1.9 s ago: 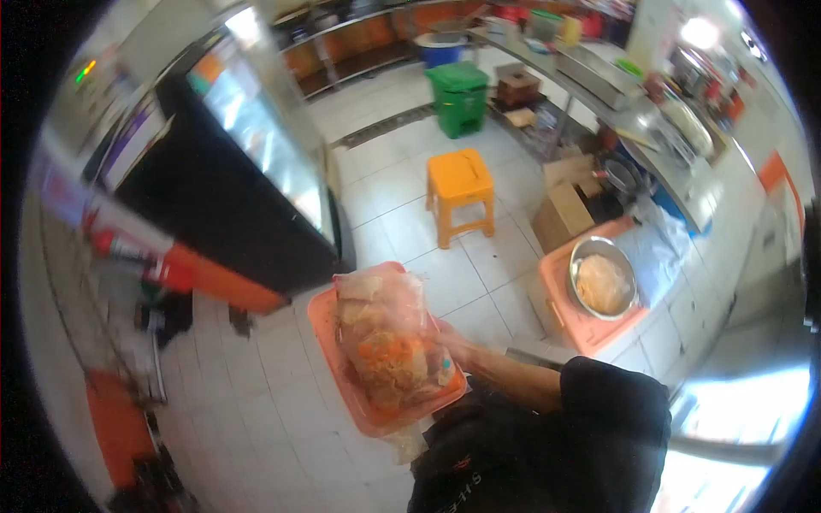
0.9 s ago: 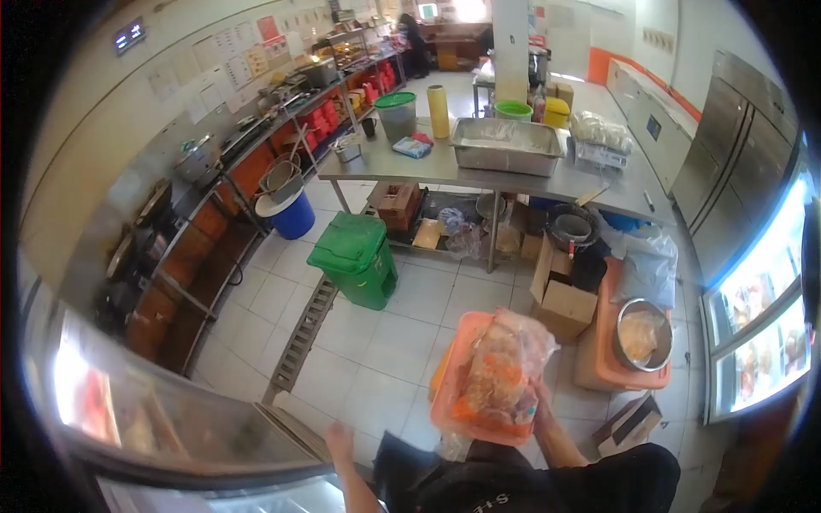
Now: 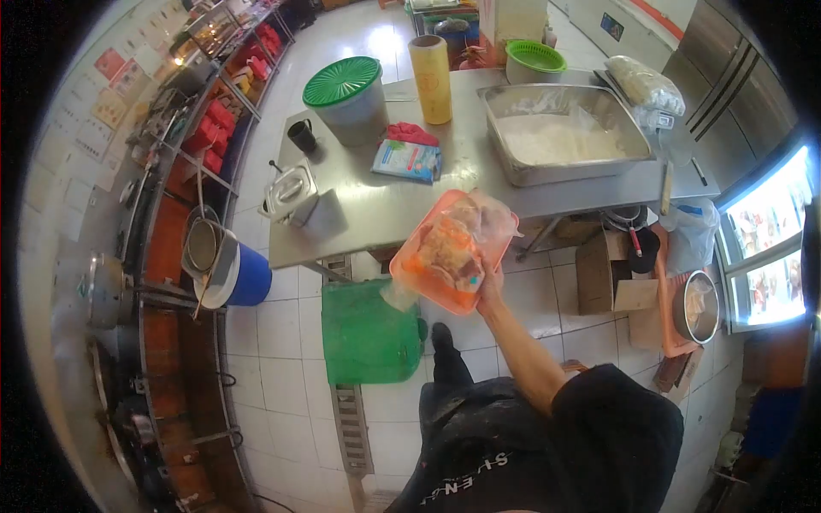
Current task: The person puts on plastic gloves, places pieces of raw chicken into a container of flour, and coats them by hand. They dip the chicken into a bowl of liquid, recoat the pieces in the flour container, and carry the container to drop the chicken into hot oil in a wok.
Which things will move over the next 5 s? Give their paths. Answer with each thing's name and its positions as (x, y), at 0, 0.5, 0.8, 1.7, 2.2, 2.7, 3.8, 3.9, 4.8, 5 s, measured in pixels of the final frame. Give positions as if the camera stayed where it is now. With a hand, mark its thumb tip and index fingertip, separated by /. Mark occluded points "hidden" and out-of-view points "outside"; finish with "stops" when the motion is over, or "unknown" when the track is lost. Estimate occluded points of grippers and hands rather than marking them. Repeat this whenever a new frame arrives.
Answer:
pink plastic tray: (453, 253) (419, 197) (411, 190) stops
clear plastic bag of raw chicken: (434, 267) (385, 196) (378, 187) stops
orange-printed bag of chicken: (464, 239) (424, 187) (415, 180) stops
left hand: (418, 431)/(417, 429) (376, 206)/(375, 202) (525, 132)/(525, 128) (612, 106)/(613, 99) (600, 106)/(598, 99) (606, 123)/(605, 120) (595, 106)/(594, 102) (599, 111)/(597, 108) (570, 129)/(572, 131) (568, 126)/(573, 125)
right hand: (485, 255)/(485, 249) (445, 195)/(443, 198) (578, 105)/(580, 103) (591, 100)/(576, 100) (588, 105)/(562, 104) (612, 104)/(580, 95) (606, 114)/(606, 121) (603, 114)/(599, 125) (587, 124)/(583, 127) (588, 129)/(581, 126)

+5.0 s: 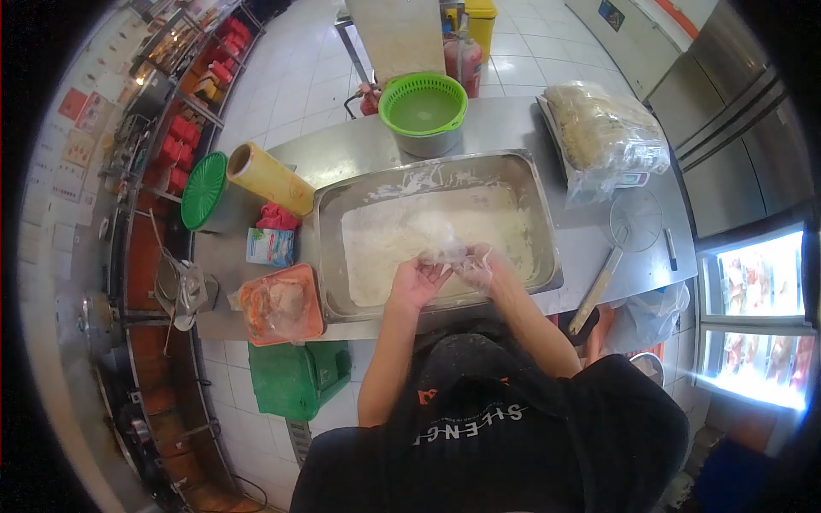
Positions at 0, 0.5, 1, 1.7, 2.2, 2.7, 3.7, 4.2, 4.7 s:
left hand: (421, 254)/(432, 249) (409, 232)/(425, 211) (411, 230)/(427, 232) (392, 234)/(411, 229) (420, 226)/(427, 223) (377, 245)/(397, 223) (408, 282)/(414, 249) (416, 262)/(411, 239) (396, 253)/(413, 230)
right hand: (459, 247)/(450, 244) (455, 236)/(460, 230) (426, 245)/(428, 237) (421, 260)/(423, 258) (426, 242)/(435, 226) (423, 261)/(425, 257) (412, 256)/(419, 256) (421, 273)/(433, 268) (429, 265)/(433, 259)

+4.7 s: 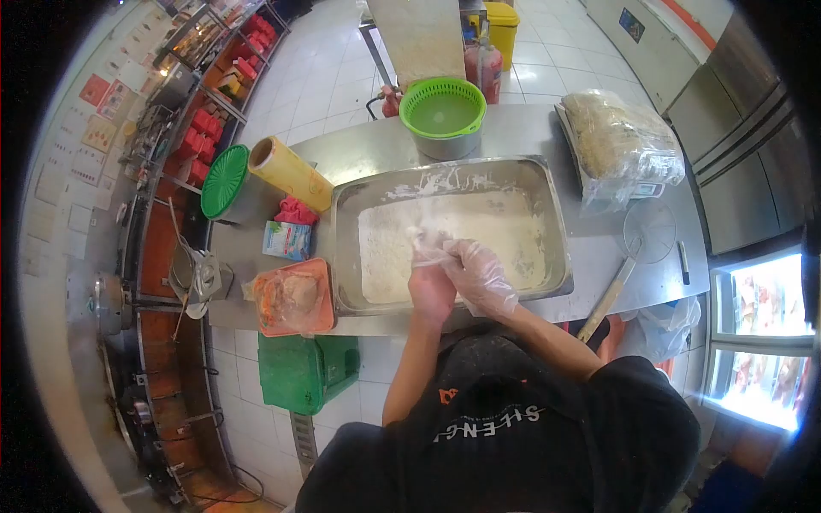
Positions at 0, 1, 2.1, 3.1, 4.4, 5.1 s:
small bag of white flour: hidden hidden hidden hidden (383, 380) (386, 325)
cardboard box: hidden (581, 361) (566, 358) (547, 382) (518, 378) (518, 378)
left hand: (412, 250)/(430, 229) (458, 237)/(463, 227) (538, 375)/(537, 370) (534, 342)/(533, 341) (381, 398)/(385, 399) (337, 330)/(338, 328)
right hand: (443, 262)/(447, 257) (437, 248)/(454, 223) (561, 376)/(560, 381) (556, 410)/(559, 407) (394, 409)/(395, 400) (378, 346)/(382, 341)

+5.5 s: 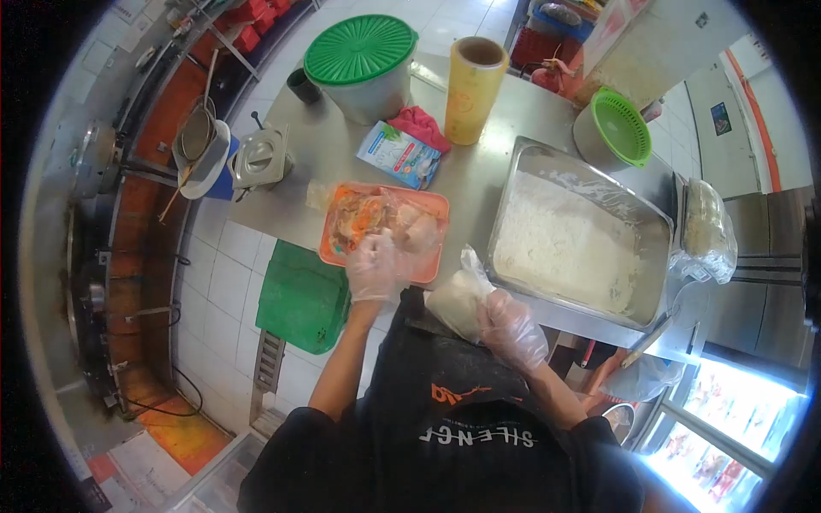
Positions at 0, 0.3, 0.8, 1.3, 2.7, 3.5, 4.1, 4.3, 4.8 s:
clear plastic bag of raw chicken: (353, 222) (353, 222) (353, 222) (346, 222) (331, 213) (355, 253) (373, 238) (372, 246) (391, 230)
orange-printed bag of chicken: (391, 223) (384, 221) (396, 230) (385, 227) (412, 209) stops
small bag of white flour: (462, 301) (457, 233) (464, 171) (471, 174) stops
raw chicken piece: hidden hidden hidden hidden hidden hidden (370, 217) (369, 226) (445, 199)
left hand: (389, 239)/(389, 247) (375, 222)/(374, 229) (411, 251)/(397, 257) (328, 186)/(316, 184) (289, 191)/(280, 199) (314, 239)/(317, 244) (345, 211)/(353, 216) (344, 216)/(349, 226) (387, 208)/(405, 223)
right hand: (482, 305)/(487, 304) (481, 219)/(492, 232) (457, 173)/(466, 171) (376, 231)/(393, 204) (363, 204)/(354, 186) (331, 243)/(330, 233) (347, 227)/(351, 213) (343, 231)/(347, 216) (445, 207)/(442, 185)

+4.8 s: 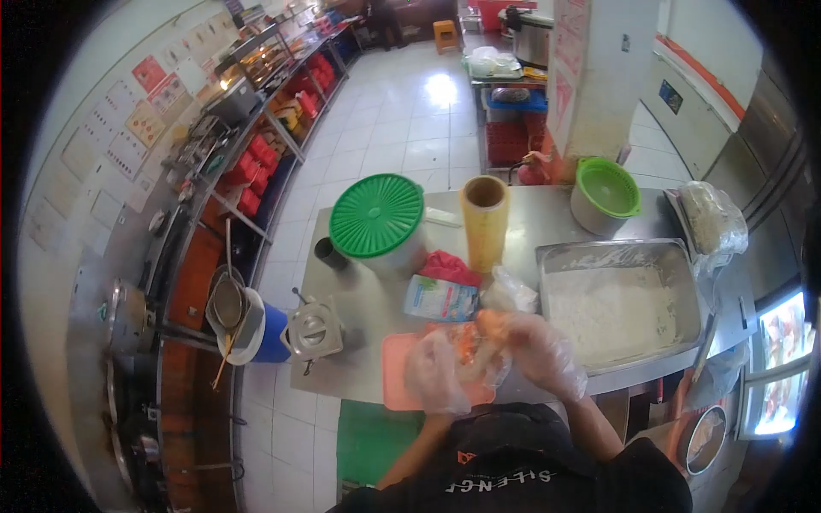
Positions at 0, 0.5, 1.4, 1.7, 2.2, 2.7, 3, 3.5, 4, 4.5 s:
clear plastic bag of raw chicken: (459, 368) (431, 370) (431, 370) (431, 370) (431, 370) (424, 376) (428, 375) (412, 375) (412, 373) (419, 386)
raw chicken piece: (495, 327) (565, 332) (621, 406) (632, 355) (621, 310) stops
left hand: (458, 356)/(475, 362) (590, 311)/(579, 321) (667, 285)/(665, 291) (670, 281)/(664, 282) (407, 416)/(402, 409) (436, 377)/(409, 359) (432, 375)/(413, 359) (419, 375)/(410, 362) (422, 374)/(410, 366) (417, 371)/(402, 362)
right hand: (510, 345)/(504, 330) (609, 324)/(608, 319) (687, 319)/(691, 303) (687, 299)/(687, 287) (490, 376)/(480, 371) (418, 364)/(412, 368) (424, 375)/(430, 375) (418, 358)/(424, 359) (413, 369)/(419, 368) (426, 392)/(434, 388)

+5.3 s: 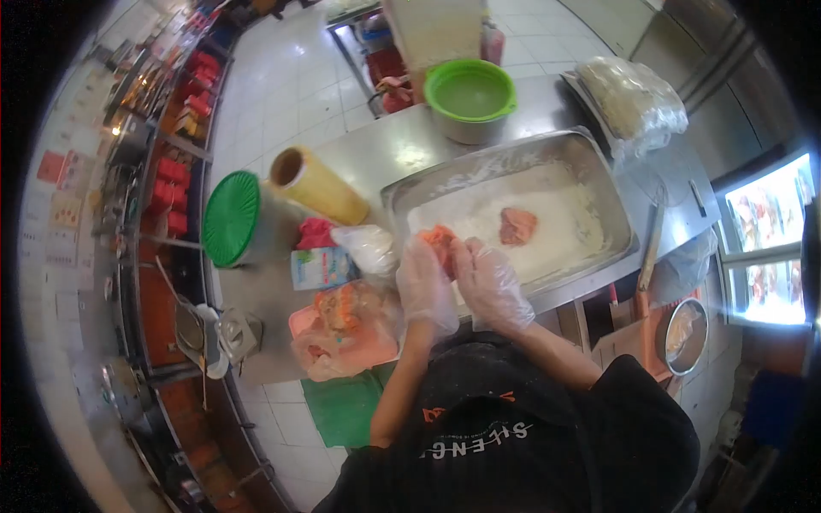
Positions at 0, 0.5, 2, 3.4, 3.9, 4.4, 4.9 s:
raw chicken piece: (440, 248) (500, 256) (488, 241) stops
raw chicken piece: hidden hidden hidden (528, 267) (531, 262) (481, 253) (414, 308)
left hand: (421, 241)/(431, 239) (497, 234)/(512, 233) (322, 355)/(302, 345) (520, 232)/(527, 251) (512, 233)/(515, 239) (402, 294)/(411, 289) (307, 369)/(298, 360)
right hand: (455, 250)/(463, 261) (553, 245)/(542, 241) (322, 363)/(318, 357) (534, 237)/(529, 237) (524, 227)/(508, 228) (465, 230)/(486, 226) (320, 356)/(314, 351)

